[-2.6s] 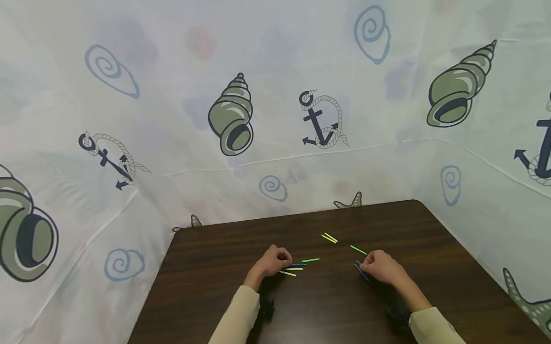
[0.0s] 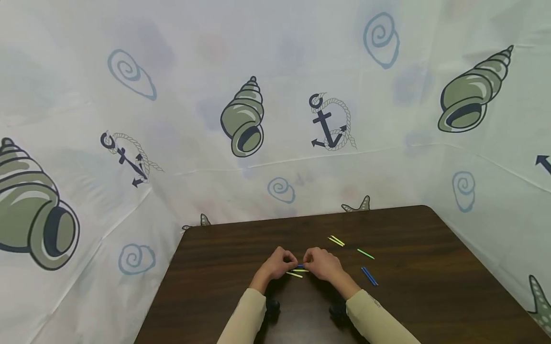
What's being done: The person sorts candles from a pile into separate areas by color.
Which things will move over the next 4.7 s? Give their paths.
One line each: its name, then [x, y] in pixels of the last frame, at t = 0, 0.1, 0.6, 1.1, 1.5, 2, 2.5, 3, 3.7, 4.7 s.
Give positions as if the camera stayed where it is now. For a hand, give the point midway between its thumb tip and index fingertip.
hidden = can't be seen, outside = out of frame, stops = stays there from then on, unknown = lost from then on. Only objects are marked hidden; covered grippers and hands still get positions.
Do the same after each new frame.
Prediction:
blue candle: [300, 266] [300, 266] [299, 266] [300, 265] [302, 265] [326, 267] [367, 276] [384, 272] [383, 276] hidden
left hand: [289, 265] [289, 265] [289, 265] [289, 264] [290, 264] [289, 264] [300, 270] [306, 269] stops
right hand: [296, 265] [296, 265] [295, 266] [295, 266] [299, 264] [322, 267] [364, 278] [381, 275] [380, 282] [356, 267]

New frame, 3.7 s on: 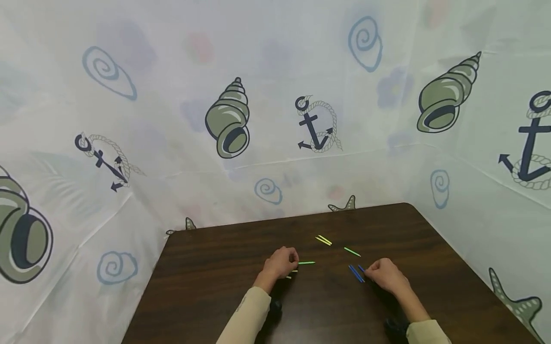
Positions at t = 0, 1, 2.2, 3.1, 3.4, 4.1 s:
green candle: [306, 263] [306, 263] [301, 265] [311, 258] [327, 249] [353, 248]
left hand: [290, 263] [290, 263] [289, 264] [287, 268] [286, 267] [274, 268]
right hand: [360, 276] [338, 262] [299, 267] [307, 259] [323, 251] [350, 249]

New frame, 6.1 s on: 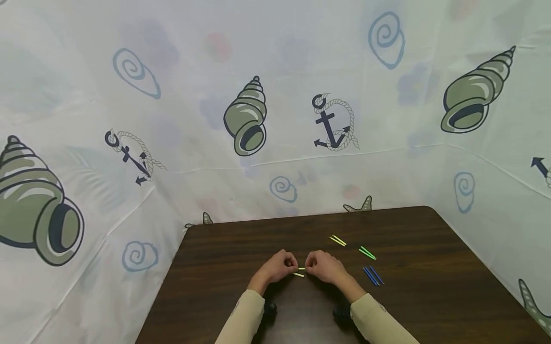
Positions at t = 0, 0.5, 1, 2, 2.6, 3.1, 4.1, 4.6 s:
yellow candle: [301, 269] [301, 267] [301, 267] [322, 254] [337, 238] stops
right hand: [299, 268] [298, 267] [299, 269] [319, 257] [330, 245] [337, 239] [331, 239] [301, 275]

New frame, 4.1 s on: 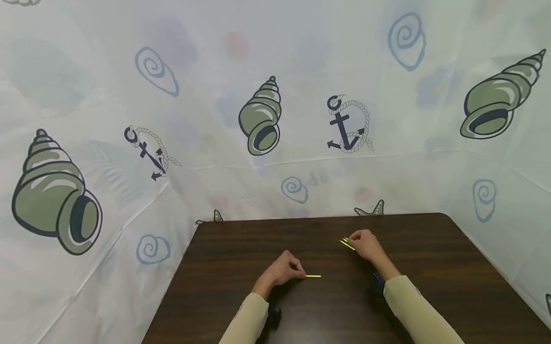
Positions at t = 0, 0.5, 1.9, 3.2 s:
yellow candle: [313, 276] [313, 277] [334, 254] [352, 240]
right hand: [341, 242] [310, 277] [333, 258] [351, 242]

